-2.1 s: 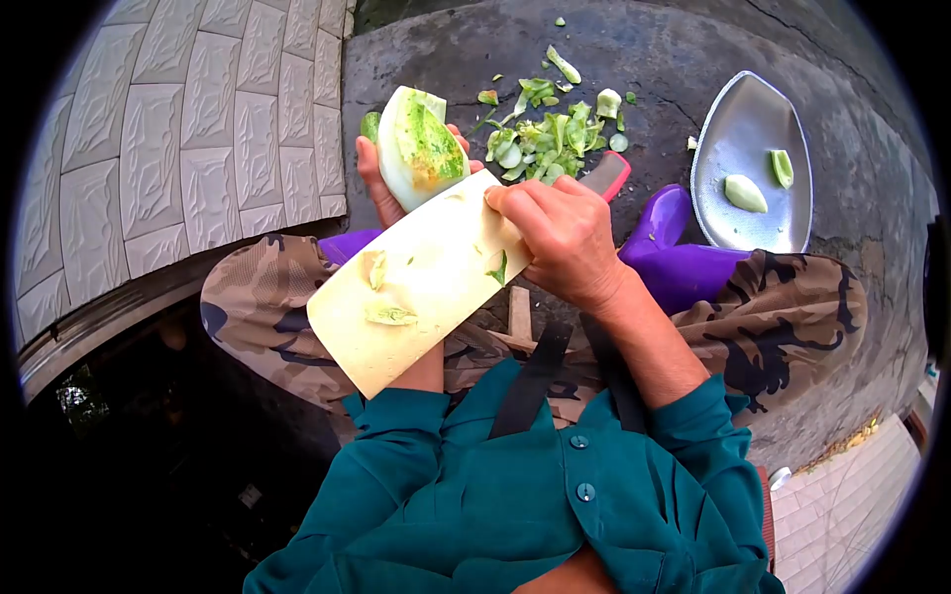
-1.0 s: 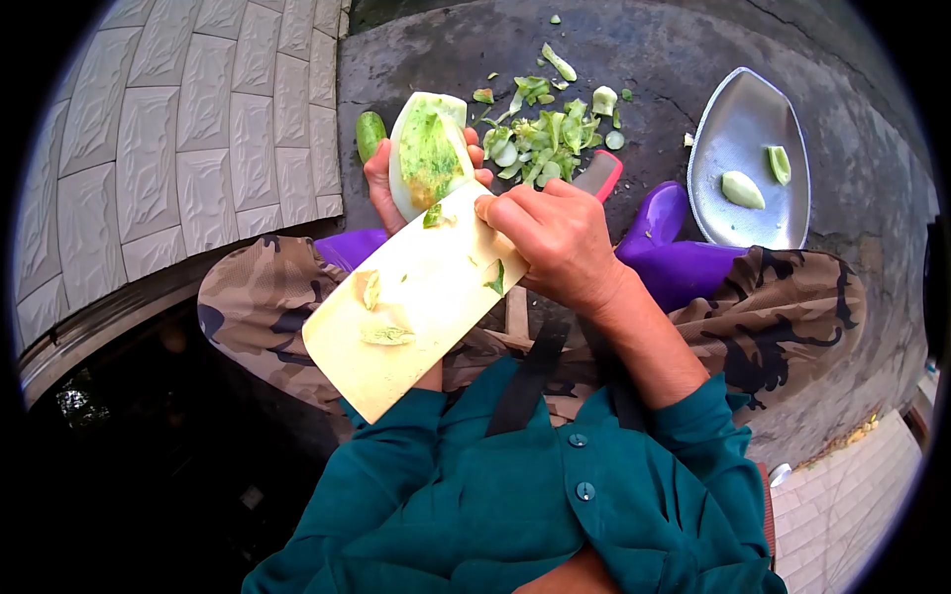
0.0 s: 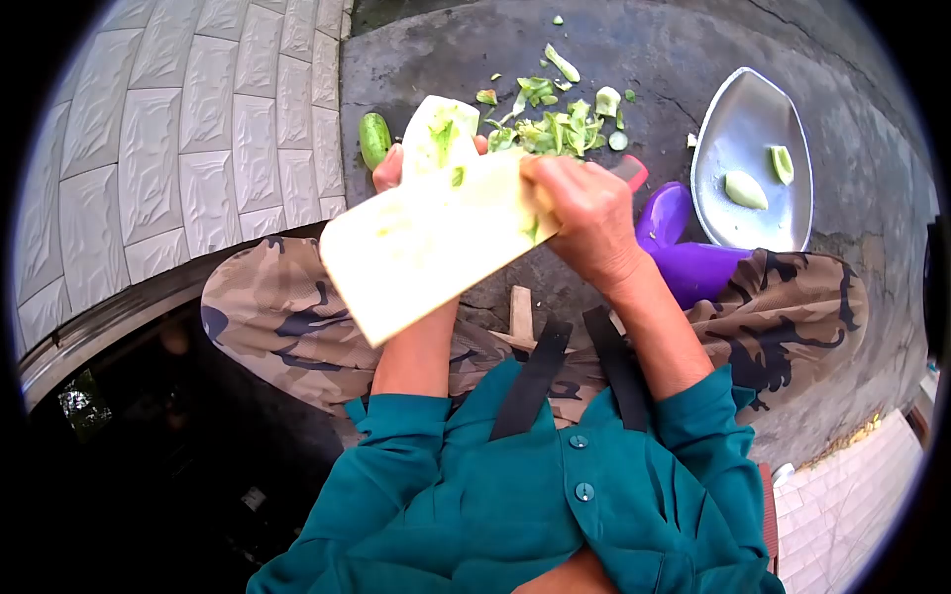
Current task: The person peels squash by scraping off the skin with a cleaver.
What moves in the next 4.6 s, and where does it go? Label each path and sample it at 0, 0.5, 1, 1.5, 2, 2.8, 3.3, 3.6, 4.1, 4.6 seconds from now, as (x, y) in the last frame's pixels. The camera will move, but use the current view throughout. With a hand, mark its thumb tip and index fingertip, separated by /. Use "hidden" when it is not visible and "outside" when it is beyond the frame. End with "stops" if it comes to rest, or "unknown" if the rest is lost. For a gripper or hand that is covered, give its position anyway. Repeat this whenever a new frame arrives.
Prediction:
gold cleaver with red and gray handle: (438, 241) (444, 205) (477, 139) (428, 285) (433, 288) (470, 207) (427, 253) (479, 136) (595, 77) (535, 129)
large peeled pale green squash piece: (440, 138) (460, 125) (478, 211) (436, 151) (443, 155) (434, 144) (448, 145) (479, 195) (460, 165) (447, 161)
left hand: (385, 154)/(452, 128) (381, 174)/(439, 136) (399, 163)/(460, 120) (377, 144)/(450, 129) (393, 137)/(459, 135) (390, 145)/(438, 131) (394, 148)/(446, 132) (412, 147)/(469, 121) (387, 154)/(468, 118) (388, 153)/(459, 114)
right hand: (535, 194)/(532, 174) (538, 190)/(537, 165) (569, 161)/(567, 146) (518, 224)/(503, 200) (513, 225)/(504, 203) (550, 185)/(548, 167) (524, 201)/(522, 185) (553, 177)/(558, 153) (577, 141)/(551, 152) (532, 182)/(511, 194)

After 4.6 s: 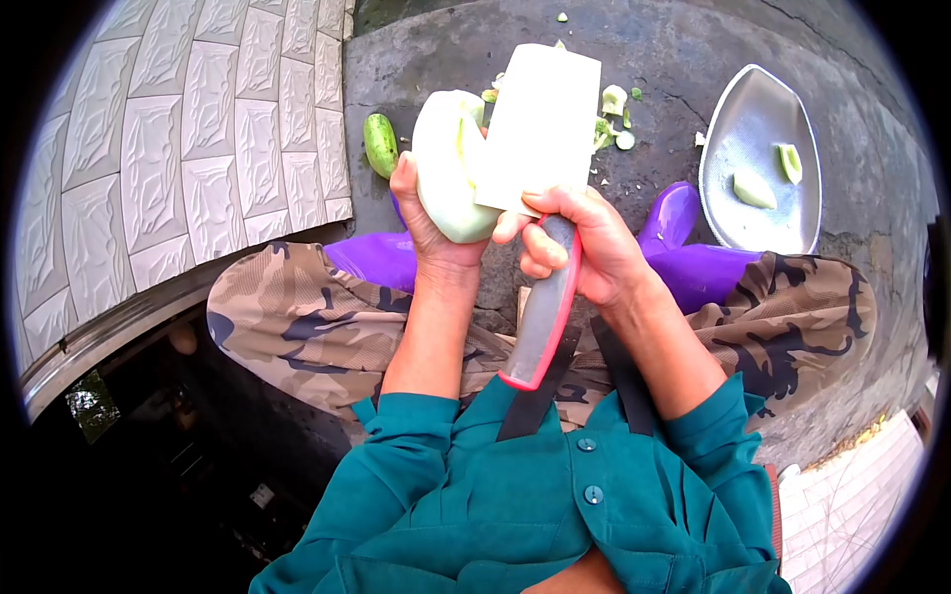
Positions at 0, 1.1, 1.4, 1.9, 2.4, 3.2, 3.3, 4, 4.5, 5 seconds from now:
gold cleaver with red and gray handle: (538, 134) (551, 128) (565, 126) (572, 124) (383, 245) (373, 253) (369, 249) (391, 179) (598, 68) (543, 96)
large peeled pale green squash piece: (449, 166) (454, 166) (465, 172) (474, 175) (446, 126) (464, 136) (464, 134) (481, 136) (434, 162) (439, 165)
left hand: (388, 160)/(461, 118) (400, 156)/(471, 116) (409, 154)/(476, 122) (427, 154)/(500, 128) (413, 162)/(459, 124) (395, 152)/(438, 109) (386, 152)/(428, 108) (447, 168)/(439, 105) (404, 200)/(432, 97) (401, 180)/(458, 93)
right hand: (535, 189)/(514, 201) (536, 177)/(509, 196) (543, 176)/(522, 182) (548, 167)/(516, 196) (518, 222)/(520, 186) (523, 237)/(524, 199) (525, 238)/(527, 201) (531, 224)/(549, 192) (584, 175)/(560, 195) (546, 183)/(529, 221)

